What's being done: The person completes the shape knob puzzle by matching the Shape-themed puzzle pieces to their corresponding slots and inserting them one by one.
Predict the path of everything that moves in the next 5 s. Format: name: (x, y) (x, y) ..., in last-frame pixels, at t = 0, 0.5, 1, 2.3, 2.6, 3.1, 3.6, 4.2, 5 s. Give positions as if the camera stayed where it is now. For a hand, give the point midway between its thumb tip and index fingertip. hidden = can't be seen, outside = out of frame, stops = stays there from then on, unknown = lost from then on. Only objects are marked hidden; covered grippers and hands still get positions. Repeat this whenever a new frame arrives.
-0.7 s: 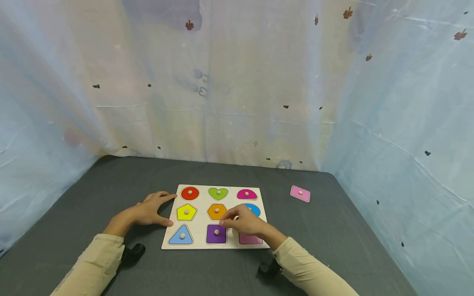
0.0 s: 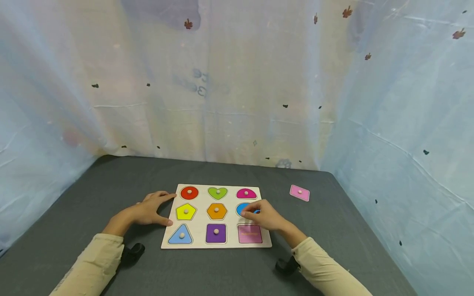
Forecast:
pink rectangle puzzle piece: (299, 193) (299, 193) (299, 193) (299, 193) (299, 192) (299, 192) (298, 191) (294, 192) (288, 200)
right hand: (238, 217) (255, 208) (265, 201) (297, 190) (297, 192) (297, 194) (296, 193) (292, 193) (285, 201)

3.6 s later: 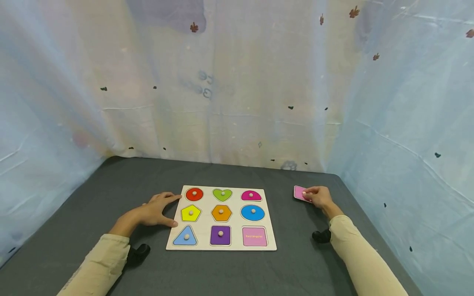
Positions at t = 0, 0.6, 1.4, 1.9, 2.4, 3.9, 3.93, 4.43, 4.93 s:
pink rectangle puzzle piece: (304, 194) (300, 195) (293, 203) (288, 206) (283, 210) (265, 224) (265, 224) (263, 227) (260, 231)
right hand: (302, 195) (297, 196) (290, 204) (285, 206) (280, 210) (262, 226) (262, 226) (259, 230) (256, 233)

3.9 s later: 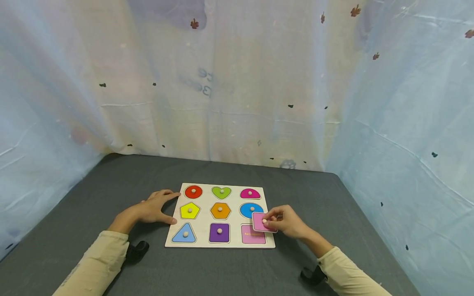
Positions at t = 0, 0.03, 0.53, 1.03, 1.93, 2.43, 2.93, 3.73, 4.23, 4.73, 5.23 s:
pink rectangle puzzle piece: (264, 222) (264, 222) (262, 225) (259, 229) (255, 234) stops
right hand: (261, 224) (261, 224) (258, 227) (255, 231) (251, 235) (250, 234) (250, 235) (249, 232) (249, 225) (249, 214) (247, 199)

